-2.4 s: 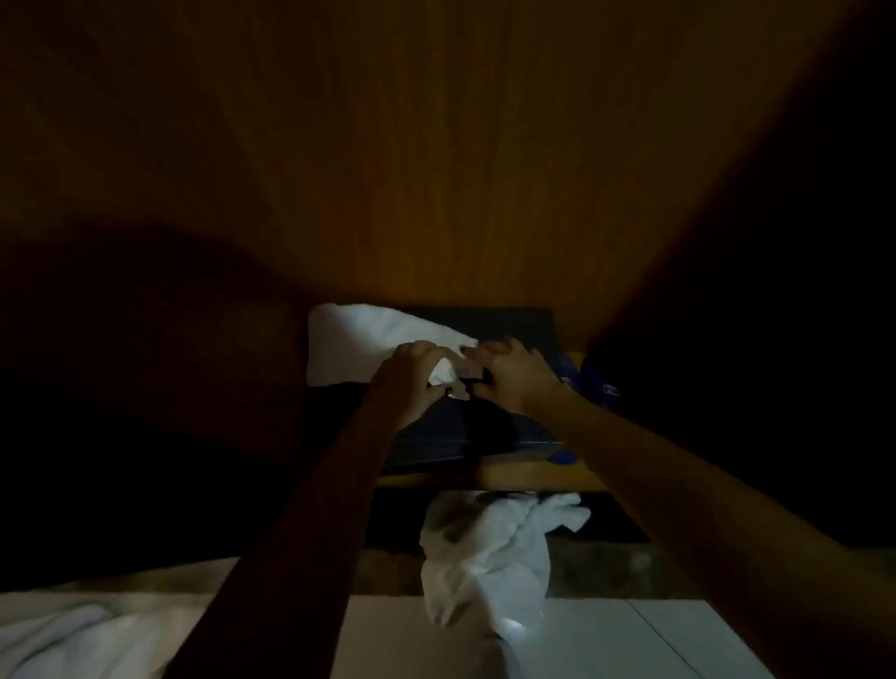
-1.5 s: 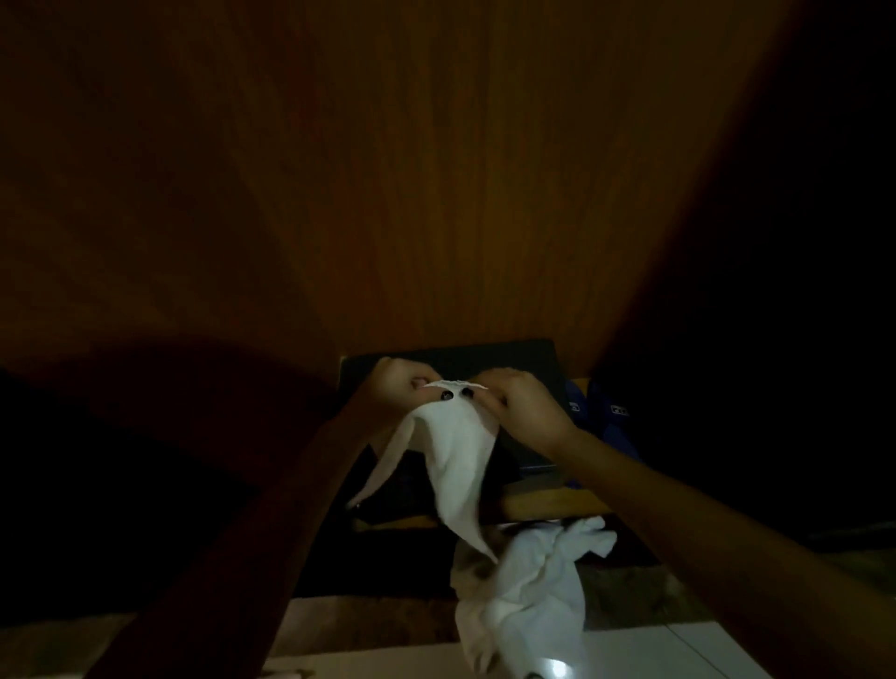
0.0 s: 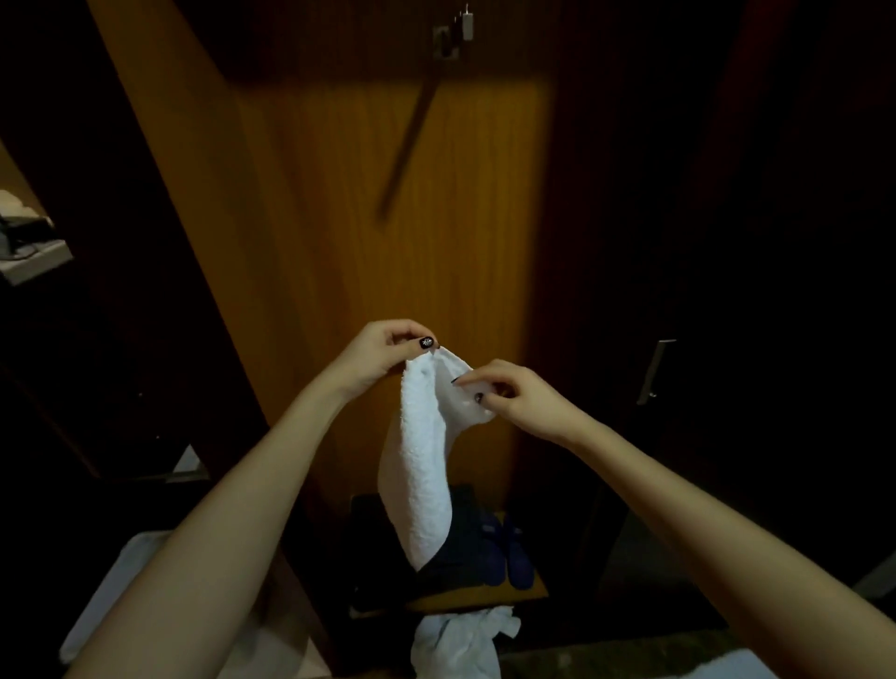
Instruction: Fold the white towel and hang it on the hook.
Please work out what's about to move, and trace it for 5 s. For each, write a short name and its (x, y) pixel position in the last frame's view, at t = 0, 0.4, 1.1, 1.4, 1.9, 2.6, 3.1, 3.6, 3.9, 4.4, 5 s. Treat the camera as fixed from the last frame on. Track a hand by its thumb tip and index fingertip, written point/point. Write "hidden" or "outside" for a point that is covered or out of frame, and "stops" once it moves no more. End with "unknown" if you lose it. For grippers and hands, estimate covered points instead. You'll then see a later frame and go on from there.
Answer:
small white towel: (424, 448) (457, 426) (490, 387) (478, 380) (476, 382) (474, 402) (452, 394) (457, 381) (476, 385) (455, 383) (489, 405)
left hand: (429, 346)/(438, 345) (446, 319)/(453, 319) (460, 345)/(455, 345) (475, 305)/(467, 311) (452, 304)/(450, 309) (444, 307)/(426, 319) (408, 316)/(400, 323) (416, 321)/(405, 308) (420, 340)/(450, 333) (423, 325)/(447, 311) (455, 342)/(452, 335)
right hand: (485, 397)/(452, 386) (455, 387)/(462, 382) (486, 327)/(492, 333) (517, 344)/(517, 339) (501, 325)/(505, 325) (490, 328)/(495, 334) (488, 326)/(494, 332) (489, 302)/(492, 298) (487, 301)/(481, 295) (482, 332)/(466, 326) (480, 327)/(474, 327)

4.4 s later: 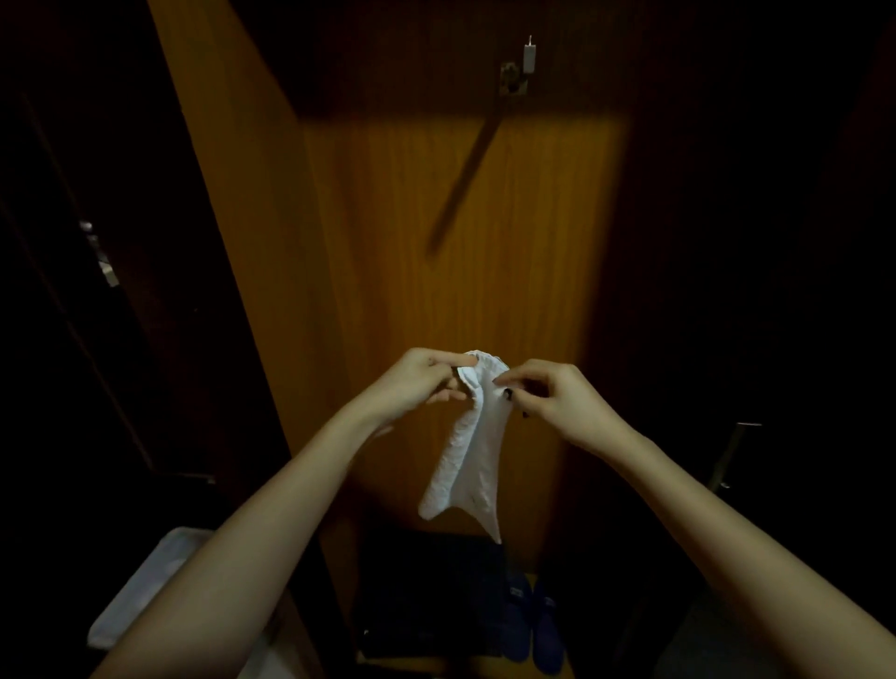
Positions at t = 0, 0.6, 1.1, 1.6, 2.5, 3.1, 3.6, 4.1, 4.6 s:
small white towel: (473, 445) (508, 479) (490, 461) (496, 415) (497, 414) (474, 387) (457, 392) (458, 383) (477, 353)
left hand: (445, 375)/(475, 362) (478, 399)/(475, 390) (491, 381)/(475, 310) (490, 334)/(497, 298) (450, 322)/(460, 291) (436, 285)/(441, 263) (416, 295)/(417, 278) (402, 292)/(405, 275) (396, 285)/(396, 266)
right hand: (510, 391)/(493, 382) (508, 386)/(502, 385) (511, 352)/(515, 347) (526, 361)/(532, 359) (513, 391)/(521, 399) (505, 407)/(501, 416) (481, 431)/(501, 443) (515, 419)/(514, 419) (553, 368)/(538, 343)

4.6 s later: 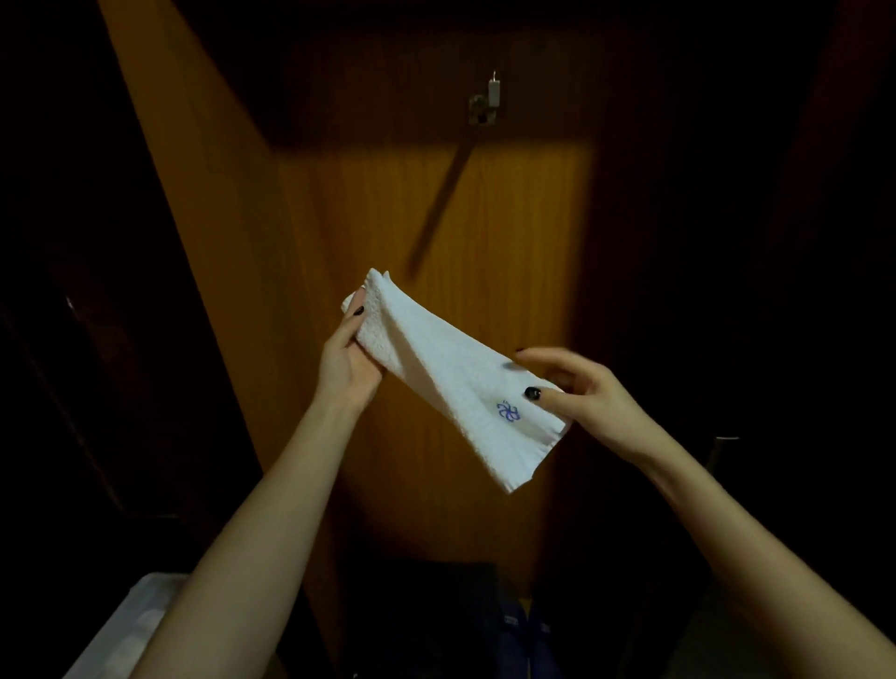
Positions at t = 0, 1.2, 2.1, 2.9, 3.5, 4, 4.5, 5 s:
small white towel: (455, 381) (443, 378) (470, 381) (499, 166) (493, 43) (489, 88) (486, 124) (481, 120)
left hand: (371, 314)/(372, 295) (370, 282)/(393, 284) (391, 348)/(380, 337) (385, 154)/(399, 123) (404, 42)/(406, 22) unknown
right hand: (531, 393)/(515, 369) (494, 430)/(522, 448) (555, 404)/(561, 360) (608, 178)/(596, 161) (593, 41)/(585, 36) unknown

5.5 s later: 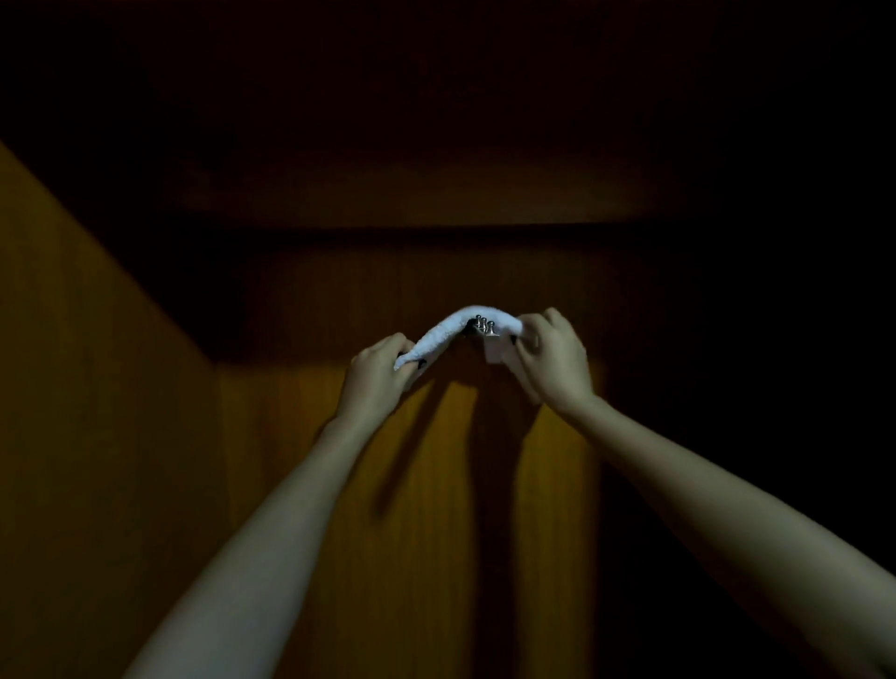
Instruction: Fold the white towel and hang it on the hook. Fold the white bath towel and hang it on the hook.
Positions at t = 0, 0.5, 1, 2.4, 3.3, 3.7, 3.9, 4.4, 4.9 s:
small white towel: (466, 325) (479, 364) (486, 365) stops
left hand: (413, 358)/(414, 356) (450, 395)/(459, 366) (456, 441)/(437, 389) outside outside outside outside unknown
right hand: (520, 332)/(520, 319) (499, 376)/(498, 345) (523, 449)/(535, 397) outside outside outside outside unknown

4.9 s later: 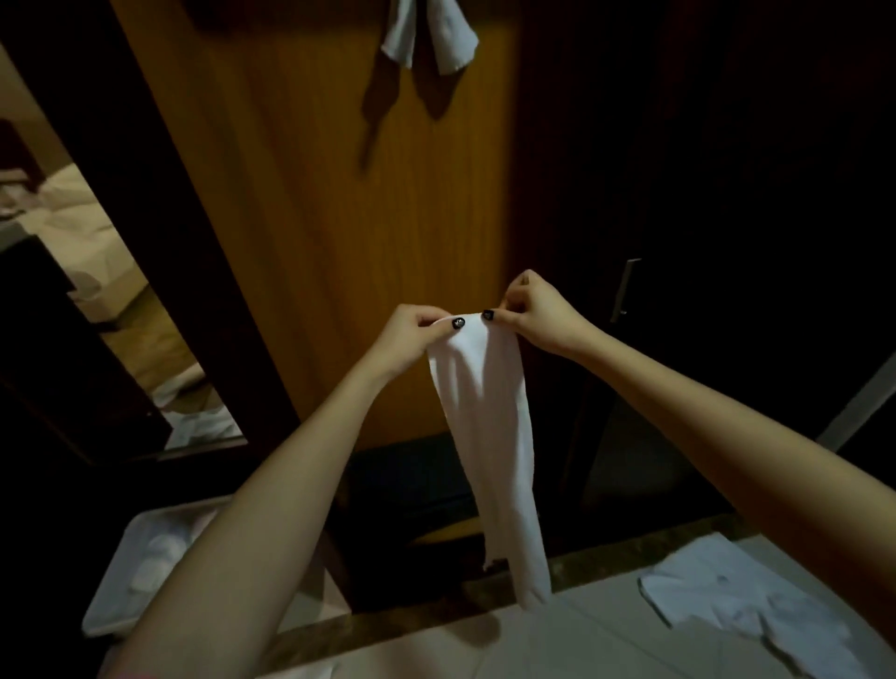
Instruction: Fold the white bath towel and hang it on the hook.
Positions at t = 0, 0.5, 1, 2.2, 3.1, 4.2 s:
long white bath towel: (494, 448) (443, 387) (374, 397) (429, 469) (425, 448) (409, 449)
left hand: (457, 321)/(462, 330) (385, 240)/(388, 247) (273, 259)/(279, 268) (393, 313)/(391, 311) (406, 316)/(405, 307) (407, 330)/(391, 327)
right hand: (485, 311)/(500, 321) (490, 310)/(514, 313) (462, 308)/(485, 320) (397, 327)/(393, 309) (433, 314)/(434, 313) (425, 318)/(429, 319)

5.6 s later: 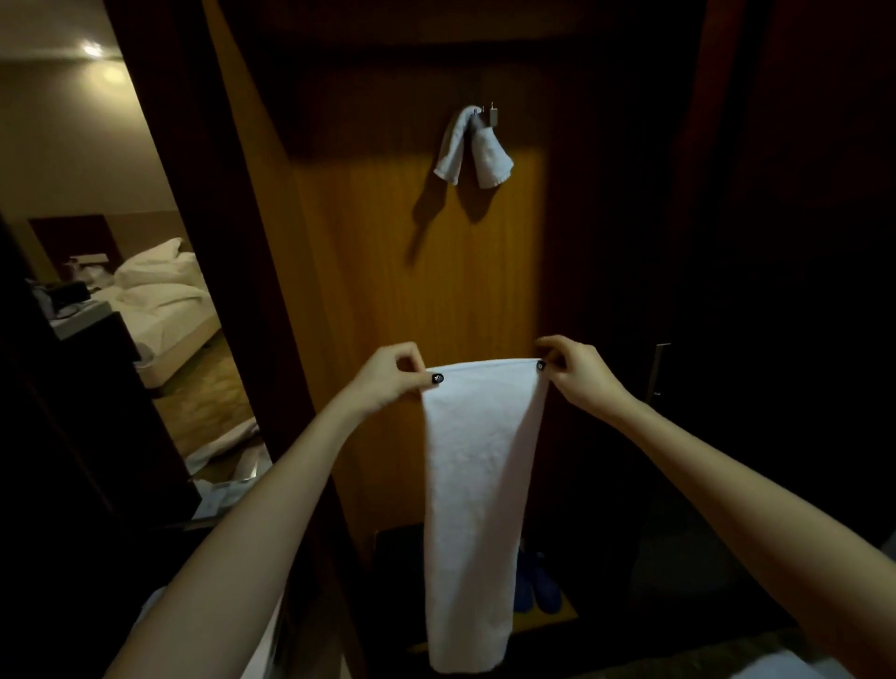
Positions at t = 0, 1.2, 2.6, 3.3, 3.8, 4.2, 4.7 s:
long white bath towel: (476, 504) (519, 502) (520, 502) (499, 463) (499, 455) (520, 448) (504, 456)
left hand: (434, 381)/(421, 376) (454, 396)/(479, 368) (467, 374)/(466, 362) (494, 339)/(463, 263) (482, 330)/(456, 277) (509, 376)/(526, 344) (498, 314)/(492, 271)
right hand: (551, 366)/(540, 344) (540, 350)/(530, 355) (517, 364)/(517, 368) (522, 294)/(530, 291) (519, 281)/(525, 279) (535, 283)/(537, 275) (532, 365)/(526, 362)

